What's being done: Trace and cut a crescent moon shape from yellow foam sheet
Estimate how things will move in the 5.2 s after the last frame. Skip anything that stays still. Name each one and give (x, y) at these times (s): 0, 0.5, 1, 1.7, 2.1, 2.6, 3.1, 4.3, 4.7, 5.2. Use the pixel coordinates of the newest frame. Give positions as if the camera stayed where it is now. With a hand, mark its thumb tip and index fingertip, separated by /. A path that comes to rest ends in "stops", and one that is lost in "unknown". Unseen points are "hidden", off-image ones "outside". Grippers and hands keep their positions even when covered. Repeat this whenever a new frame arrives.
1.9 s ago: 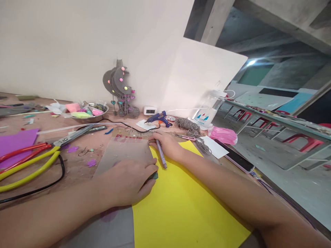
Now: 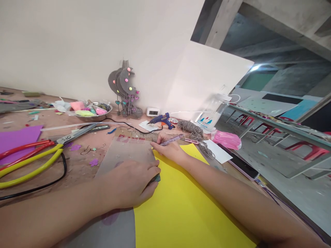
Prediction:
purple pen: (170, 141) (169, 142) (170, 141) (171, 141) (170, 141) (173, 139) (174, 137) (184, 137) (169, 154) (177, 146)
right hand: (151, 143)/(159, 144) (151, 143)/(159, 144) (154, 142)/(160, 144) (155, 141)/(162, 144) (156, 141)/(162, 144) (160, 143)/(165, 144) (161, 144)/(166, 144) (166, 132)/(166, 136) (159, 142)/(151, 140) (165, 141)/(167, 138)

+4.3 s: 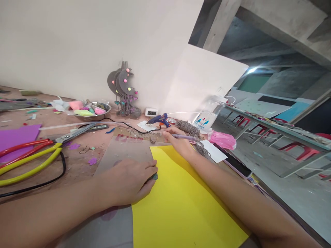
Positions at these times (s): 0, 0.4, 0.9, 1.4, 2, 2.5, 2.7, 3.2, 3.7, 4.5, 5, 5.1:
purple pen: (181, 136) (166, 153) (174, 145) (176, 156) (168, 155) (167, 156) (174, 155) (162, 157) (158, 156) (160, 156) (171, 156) (166, 158)
right hand: (164, 132)/(164, 136) (157, 141)/(149, 139) (163, 141)/(164, 138) (163, 153)/(162, 151) (161, 148)/(160, 147) (159, 147)/(158, 147) (160, 151)/(160, 149) (155, 147)/(154, 147) (152, 146)/(153, 146) (154, 146)/(154, 146) (158, 151)/(158, 149) (156, 148)/(156, 148)

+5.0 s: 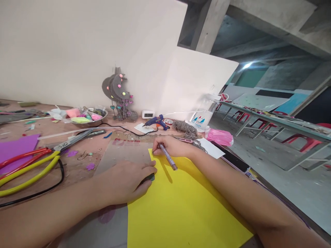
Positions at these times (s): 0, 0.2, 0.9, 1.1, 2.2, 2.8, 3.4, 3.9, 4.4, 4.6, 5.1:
purple pen: (168, 156) (163, 159) (163, 157) (157, 158) (173, 133) (177, 131) (165, 138) stops
right hand: (155, 152)/(155, 150) (153, 149)/(153, 149) (149, 150)/(150, 149) (148, 147)/(148, 148) (163, 127)/(152, 132) (161, 129)/(159, 137) (150, 142)/(157, 143) stops

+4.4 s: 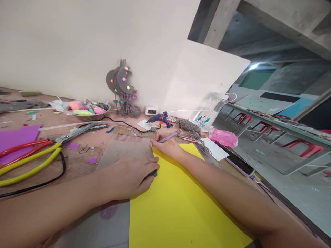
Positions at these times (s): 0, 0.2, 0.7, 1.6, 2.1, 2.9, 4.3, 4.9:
purple pen: (168, 137) (168, 137) (167, 137) (170, 136) (170, 136) (171, 136) (180, 131) (159, 139)
left hand: (151, 175)/(159, 168) (152, 175)/(159, 168) (152, 175)/(159, 169) (151, 175)/(158, 170) (151, 175)/(159, 169) (152, 175)/(159, 170) (154, 184)/(157, 182) (182, 191)/(171, 182)
right hand: (152, 140)/(159, 142) (152, 140)/(159, 142) (152, 140)/(159, 142) (155, 139)/(161, 141) (157, 140)/(162, 142) (159, 140)/(164, 141) (163, 127)/(162, 133) (155, 129)/(153, 129)

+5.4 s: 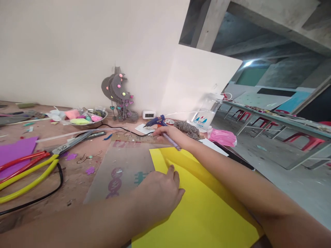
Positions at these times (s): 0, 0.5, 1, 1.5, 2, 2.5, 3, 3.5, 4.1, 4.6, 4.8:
purple pen: (170, 141) (173, 163) (183, 146) (180, 152) (171, 160) (175, 157) (175, 152) (170, 151) (158, 154) (159, 142) (179, 131)
small round gray disc: (150, 133) (150, 133) (150, 133) (150, 133) (158, 154) (166, 155) hidden hidden hidden (147, 143) (147, 143)
left hand: (175, 195)/(174, 189) (182, 191)/(175, 182) (181, 191)/(175, 181) (182, 191)/(176, 178) (179, 190)/(175, 181) (181, 189)/(175, 178) (182, 192)/(175, 183) (183, 192)/(175, 185) (182, 191)/(175, 185) (182, 190)/(175, 183) (182, 183)/(177, 176)
right hand: (156, 139)/(153, 137) (163, 151)/(157, 152) (165, 136)/(163, 140) (173, 132)/(175, 135) (158, 152)/(157, 150) (165, 155)/(164, 153) (161, 155)/(162, 153) (156, 153)/(157, 151) (153, 150)/(153, 150) (149, 135)/(151, 138) (168, 122)/(158, 135)

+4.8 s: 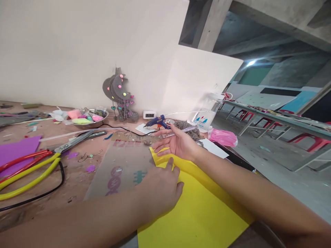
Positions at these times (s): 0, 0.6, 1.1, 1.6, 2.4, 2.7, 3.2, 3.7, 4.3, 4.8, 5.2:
purple pen: (178, 132) (193, 146) (191, 153) (181, 147) (172, 147) (171, 147) (173, 147) (174, 147) (177, 146) (179, 146) (187, 151)
yellow foam sheet: (189, 197) (189, 185) (191, 190) (192, 221) (188, 214) stops
left hand: (181, 183)/(176, 177) (150, 198)/(160, 186) (156, 194)/(168, 185) (156, 195)/(164, 183) stops
right hand: (167, 123)/(158, 136) (180, 136)/(174, 144) (171, 148)/(172, 148) (159, 151)/(164, 149) (155, 150)/(163, 151) (155, 150)/(162, 151) (157, 149)/(164, 151) (157, 150)/(165, 151) (164, 151)/(169, 151) (167, 153)/(173, 152) (166, 152)/(170, 156)

